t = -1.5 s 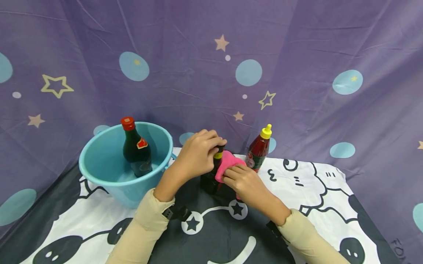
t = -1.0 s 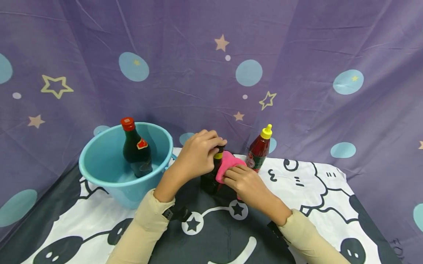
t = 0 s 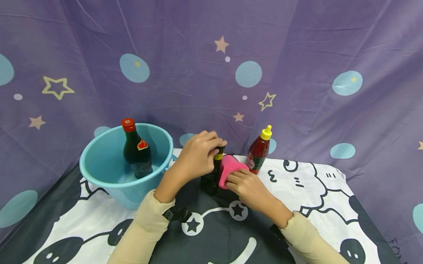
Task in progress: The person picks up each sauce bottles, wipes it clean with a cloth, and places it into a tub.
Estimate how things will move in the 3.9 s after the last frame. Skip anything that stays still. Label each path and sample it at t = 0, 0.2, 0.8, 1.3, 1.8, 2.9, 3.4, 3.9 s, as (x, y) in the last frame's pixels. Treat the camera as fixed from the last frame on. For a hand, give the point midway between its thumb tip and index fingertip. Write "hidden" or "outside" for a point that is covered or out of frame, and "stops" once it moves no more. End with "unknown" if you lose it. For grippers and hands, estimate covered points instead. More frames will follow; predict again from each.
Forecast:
dark sauce bottle with black cap: (212, 177) (212, 177) (213, 177) (213, 177) (213, 179) (213, 178) (209, 174) (202, 146)
left hand: (217, 147) (217, 147) (216, 147) (215, 148) (218, 148) (216, 149) (210, 146) (202, 110)
right hand: (226, 184) (225, 186) (226, 190) (228, 194) (232, 187) (233, 186) (231, 185) (228, 186)

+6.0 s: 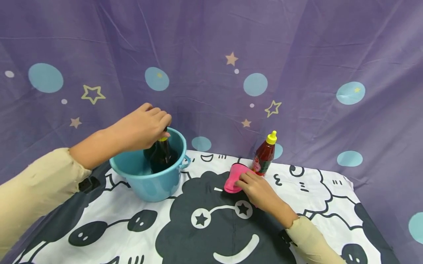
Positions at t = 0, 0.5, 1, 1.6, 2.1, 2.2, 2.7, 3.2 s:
left hand: (161, 132) (165, 137) (168, 143) (168, 146) (167, 144) (167, 144) (169, 141) (181, 138)

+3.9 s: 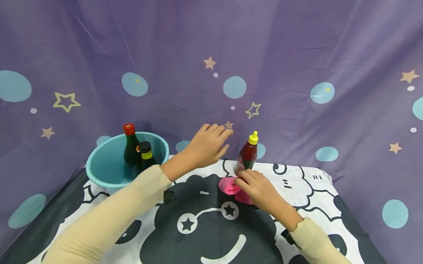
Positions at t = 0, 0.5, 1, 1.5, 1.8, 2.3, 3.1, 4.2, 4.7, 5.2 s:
red sauce bottle with yellow cap: (247, 156) (247, 156) (246, 158) (243, 158) (241, 157) (225, 157) (205, 178) stops
left hand: (225, 139) (247, 135) (253, 139) (247, 141) (246, 141) (231, 137) (209, 157) (210, 157) (208, 154) (208, 153)

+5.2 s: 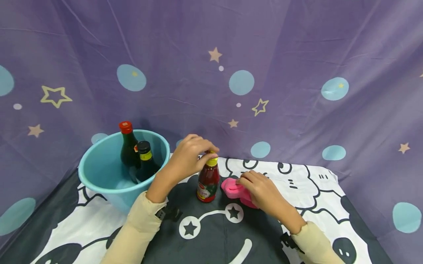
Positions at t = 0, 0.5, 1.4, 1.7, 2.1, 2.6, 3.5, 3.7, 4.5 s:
pink cloth: (236, 190) (240, 166) (222, 158) (221, 157) (222, 156) (222, 161) (222, 165) (222, 167) (224, 171)
right hand: (237, 183) (240, 155) (220, 160) (216, 164) (214, 169) (213, 174) (213, 179) (214, 181) (217, 185)

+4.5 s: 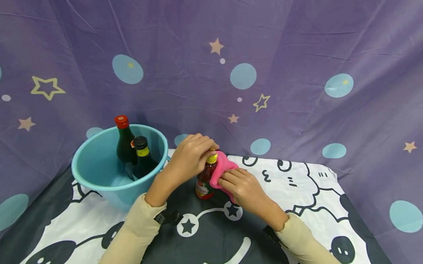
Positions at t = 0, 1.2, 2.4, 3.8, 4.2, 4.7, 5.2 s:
pink cloth: (223, 169) (226, 177) (233, 178) (226, 174) (226, 175) (226, 178) (226, 181)
right hand: (216, 183) (218, 194) (231, 165) (222, 162) (221, 166) (221, 170) (223, 174)

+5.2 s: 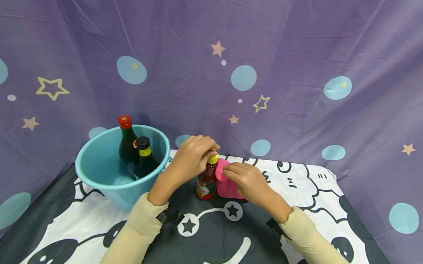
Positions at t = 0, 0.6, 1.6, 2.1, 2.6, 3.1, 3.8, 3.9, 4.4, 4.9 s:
pink cloth: (227, 181) (227, 182) (225, 181) (224, 180) (224, 180) (224, 180) (225, 181) (225, 181) (230, 188) (235, 173)
right hand: (224, 174) (224, 177) (222, 187) (219, 192) (220, 194) (219, 197) (218, 198) (218, 198) (227, 183) (232, 160)

